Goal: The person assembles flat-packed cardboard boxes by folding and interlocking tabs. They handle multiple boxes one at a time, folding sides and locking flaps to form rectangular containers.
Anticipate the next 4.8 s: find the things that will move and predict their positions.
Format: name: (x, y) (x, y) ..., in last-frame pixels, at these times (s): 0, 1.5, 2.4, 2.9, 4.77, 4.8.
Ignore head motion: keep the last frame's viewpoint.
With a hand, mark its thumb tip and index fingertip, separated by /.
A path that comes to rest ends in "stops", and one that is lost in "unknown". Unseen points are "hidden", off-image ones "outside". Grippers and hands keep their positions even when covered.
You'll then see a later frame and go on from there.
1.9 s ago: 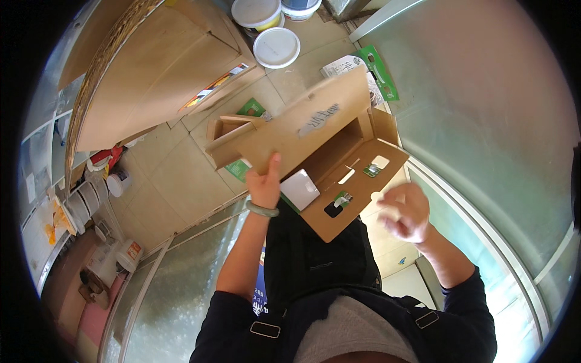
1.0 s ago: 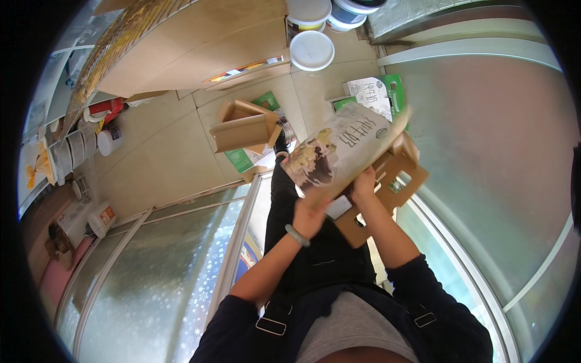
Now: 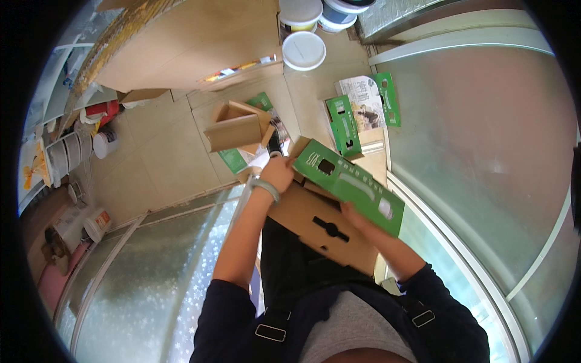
green and white milk carton box: (334, 200) (333, 191) (343, 183) (319, 161) hidden hidden
folded brown cardboard liner: (322, 192) (328, 197) (341, 187) (328, 137) hidden hidden
left hand: (293, 163)/(289, 166) (286, 168)/(280, 166) (289, 163)/(291, 162) (289, 192)/(265, 144) unknown
right hand: (342, 201)/(337, 191) (348, 215)/(338, 208) (363, 203)/(357, 196) (374, 134)/(371, 123) unknown

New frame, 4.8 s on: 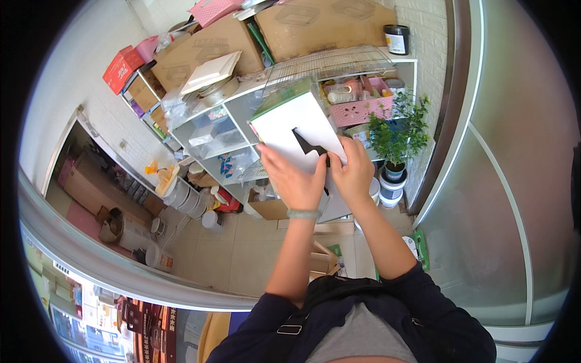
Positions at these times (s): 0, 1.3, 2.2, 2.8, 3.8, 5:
green and white milk carton box: (302, 145) (306, 149) (330, 169) (338, 170) (338, 214) (351, 242)
left hand: (316, 158)/(259, 146) (310, 172)/(266, 135) (293, 171)/(296, 154) (328, 203)/(339, 177) (275, 233)/(290, 215) (286, 247)/(293, 230)
right hand: (333, 153)/(338, 141) (316, 173)/(345, 122) (361, 169)/(363, 152) (376, 168)/(383, 134) (392, 238)/(395, 211) (408, 272)/(409, 260)

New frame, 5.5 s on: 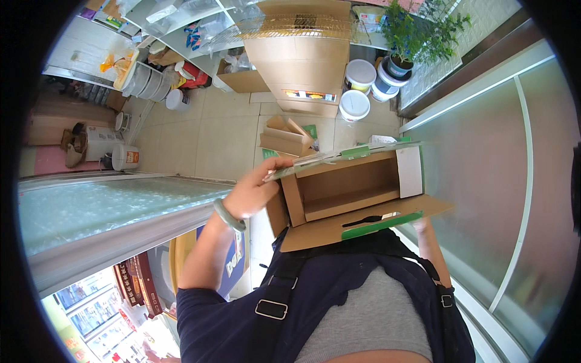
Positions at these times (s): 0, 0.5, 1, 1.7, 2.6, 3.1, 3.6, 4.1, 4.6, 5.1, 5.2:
green and white milk carton box: (350, 191) (340, 173) (342, 178) (353, 170) (340, 174) (333, 179) (334, 171) (311, 155) (328, 157) (337, 168) (335, 169)
folded brown cardboard liner: (343, 188) (340, 182) (338, 189) (353, 171) (337, 185) (331, 178) (380, 96) (417, 144) hidden hidden hidden
flat brown cardboard insert: hidden hidden hidden hidden hidden hidden (332, 173) (304, 152) (308, 153) (327, 156) (330, 157)
left hand: (286, 182)/(293, 164) (298, 157)/(288, 167) (313, 152)/(310, 165) (298, 124)/(306, 128) (303, 135)/(308, 135) (290, 129)/(297, 129) (281, 127)/(286, 125) (255, 123)/(262, 121) (273, 121)/(280, 117) (331, 126)/(327, 129) (327, 130)/(325, 132)
right hand: (404, 199)/(407, 179) (436, 167)/(427, 155) (359, 209)/(339, 194) (366, 183)/(361, 179) (366, 198)/(360, 183) (366, 193)/(359, 186) (455, 158)/(456, 146) (443, 161)/(444, 146) (331, 171)/(321, 159) (307, 170)/(308, 155) (313, 179)/(311, 162)

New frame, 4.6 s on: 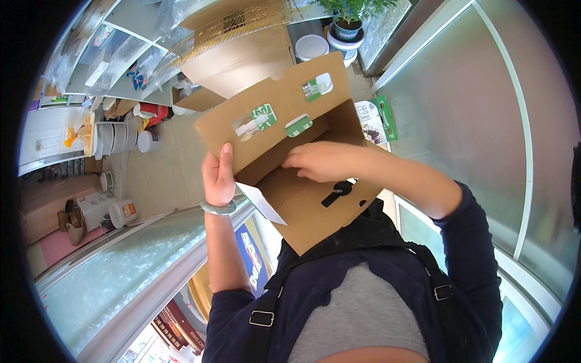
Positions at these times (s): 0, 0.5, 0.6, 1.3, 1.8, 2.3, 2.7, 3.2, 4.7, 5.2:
green and white milk carton box: (295, 159) (310, 164) (309, 165) (313, 160) (235, 143) (259, 159) (269, 158) (297, 147) (301, 95) (301, 95)
flat brown cardboard insert: (272, 163) (295, 158) (300, 157) (328, 151) (403, 130) hidden hidden hidden (337, 134) (335, 136)
left hand: (224, 146)/(232, 137) (287, 125)/(286, 127) (286, 129)/(286, 131) (246, 139)/(254, 136) (194, 166)/(197, 171) (172, 176)/(183, 170) (190, 158)/(202, 157) (257, 181)/(244, 179) (276, 195)/(274, 191) (282, 174)/(277, 167)
right hand: (304, 170)/(291, 161) (285, 172)/(282, 155) (293, 178)/(286, 161) (322, 168)/(322, 145) (395, 125)/(407, 119) (333, 146)/(335, 105) (326, 165)/(322, 154) (351, 143)/(354, 138) (345, 167)/(351, 155) (351, 147)/(356, 139)

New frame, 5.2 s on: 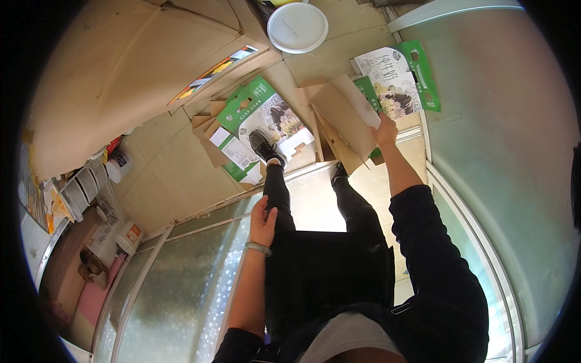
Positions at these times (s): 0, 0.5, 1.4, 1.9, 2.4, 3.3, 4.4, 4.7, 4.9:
green and white milk carton box: (361, 113) (361, 113) (388, 194) (409, 216) (293, 189) (325, 274) (339, 281) stops
flat brown cardboard insert: (347, 116) (276, 163) (257, 132) stops
folded brown cardboard liner: hidden hidden (391, 193) (408, 199) (378, 218) (322, 248) (363, 262) (376, 258) (381, 261)
left hand: (276, 210)/(265, 196) (259, 170)/(249, 165) (338, 179)/(323, 127) (358, 177)/(358, 169) (315, 206)/(313, 203) (268, 268)/(282, 257) (275, 278)/(293, 229) (278, 287)/(295, 237) (271, 282)/(285, 231)
right hand: (372, 126)/(379, 113) (332, 160)/(338, 151) (428, 190)/(420, 179) (491, 206)/(493, 190) (332, 234)/(329, 227) (318, 274)/(306, 255) (330, 284)/(323, 273) (341, 283)/(335, 272) (338, 285)/(336, 275)

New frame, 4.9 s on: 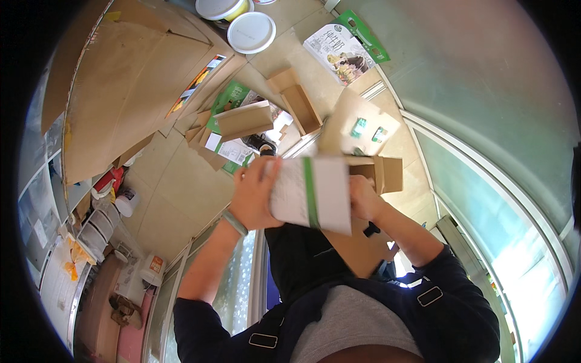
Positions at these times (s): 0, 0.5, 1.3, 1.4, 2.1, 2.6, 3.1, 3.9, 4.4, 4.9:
green and white milk carton box: (331, 189) (287, 159) (315, 215) (318, 215) (314, 183) (276, 163) (266, 150) (276, 136) (290, 143) (283, 139)
folded brown cardboard liner: (365, 172) (377, 98) (322, 95) stops
flat brown cardboard insert: hidden hidden hidden hidden hidden (380, 111) (312, 92) stops
left hand: (279, 217)/(274, 157) (257, 212)/(227, 167) (272, 248)/(248, 200) (275, 250)/(254, 201) (273, 230)/(257, 178) (250, 207)/(222, 171) (225, 190)/(251, 178) (287, 148)/(238, 133) (281, 156)/(236, 136) (266, 134)/(232, 126)
right hand: (337, 205)/(330, 194) (419, 114)/(422, 110) (291, 212)/(271, 202) (287, 213)/(268, 202) (296, 209)/(279, 183) (381, 122)/(405, 91) (309, 136)/(336, 97) (296, 133)/(302, 110) (306, 123)/(309, 101) (298, 130)/(291, 105)

